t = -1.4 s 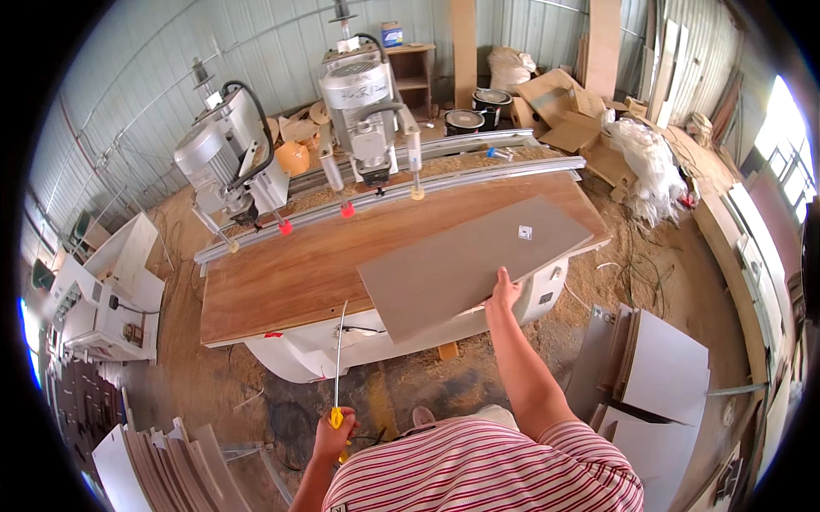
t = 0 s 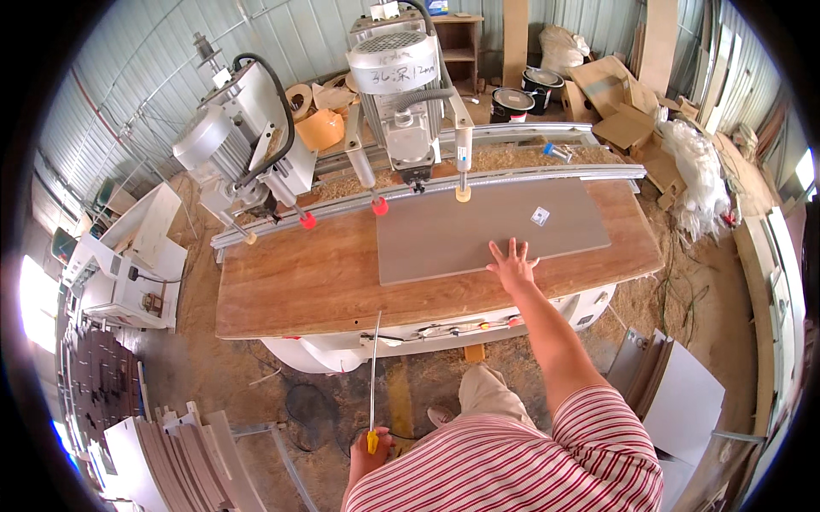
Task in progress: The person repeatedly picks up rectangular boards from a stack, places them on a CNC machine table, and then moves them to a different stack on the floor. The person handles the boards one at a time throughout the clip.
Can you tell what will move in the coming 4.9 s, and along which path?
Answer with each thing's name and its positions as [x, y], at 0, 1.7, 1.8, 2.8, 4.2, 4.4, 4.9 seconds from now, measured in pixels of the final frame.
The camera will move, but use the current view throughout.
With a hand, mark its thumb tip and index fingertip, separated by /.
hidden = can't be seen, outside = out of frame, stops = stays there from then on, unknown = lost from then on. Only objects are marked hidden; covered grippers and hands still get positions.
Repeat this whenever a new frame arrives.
long brown board with white sticker: [493, 230] [492, 228] [492, 228] [372, 247] [361, 252] stops
yellow air blow gun with long nozzle: [372, 438] [394, 402] [380, 403] [379, 437] [353, 436] [346, 432] [366, 417]
left hand: [381, 434]/[387, 433] [412, 405]/[412, 404] [399, 403]/[399, 401] [396, 435]/[394, 434] [363, 432]/[370, 431] [363, 431]/[367, 430] [378, 421]/[379, 419]
right hand: [489, 266]/[492, 243] [569, 262]/[578, 224] [570, 262]/[579, 224] [427, 282]/[441, 249] [411, 297]/[414, 272] [417, 362]/[412, 347] [451, 364]/[452, 359]

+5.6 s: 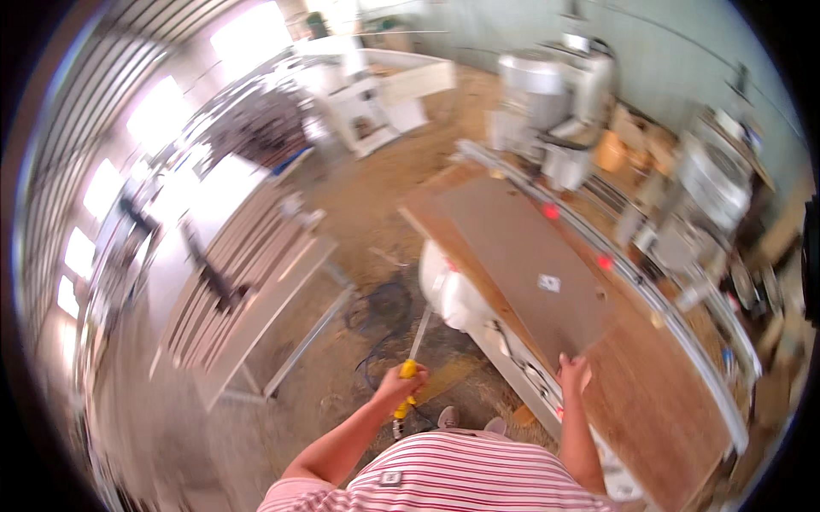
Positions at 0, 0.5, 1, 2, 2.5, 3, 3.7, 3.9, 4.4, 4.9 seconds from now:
long brown board with white sticker: [528, 262] [490, 263] [416, 257] [186, 288] [183, 270] [170, 265] hidden hidden hidden hidden
yellow air blow gun with long nozzle: [409, 367] [352, 387] [301, 345] [176, 332] [182, 334] [179, 320] [352, 453] [367, 490] outside outside
left hand: [424, 374]/[424, 374] [367, 388]/[369, 389] [312, 344]/[319, 344] [183, 328]/[181, 318] [181, 327]/[182, 324] [186, 313]/[184, 313] [343, 460]/[359, 460] [356, 492]/[370, 495] outside outside
right hand: [560, 354]/[566, 362] [521, 342]/[519, 337] [476, 338]/[483, 315] [206, 304]/[207, 305] [194, 292]/[197, 293] [292, 348]/[297, 352] [397, 497]/[396, 496] outside outside outside

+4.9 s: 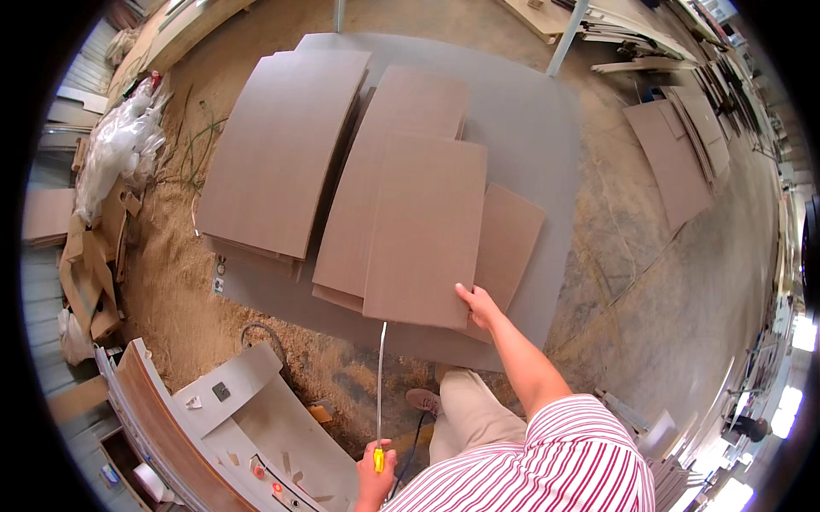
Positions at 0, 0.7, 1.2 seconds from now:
yellow air blow gun with long nozzle: [379, 457] [357, 437] [358, 428]
short brown rectangular board: [427, 230] [519, 277] [512, 263]
left hand: [392, 452]/[386, 445] [376, 435]/[376, 430] [374, 422]/[372, 413]
right hand: [461, 274]/[458, 279] [554, 296]/[546, 309] [410, 269]/[428, 264]

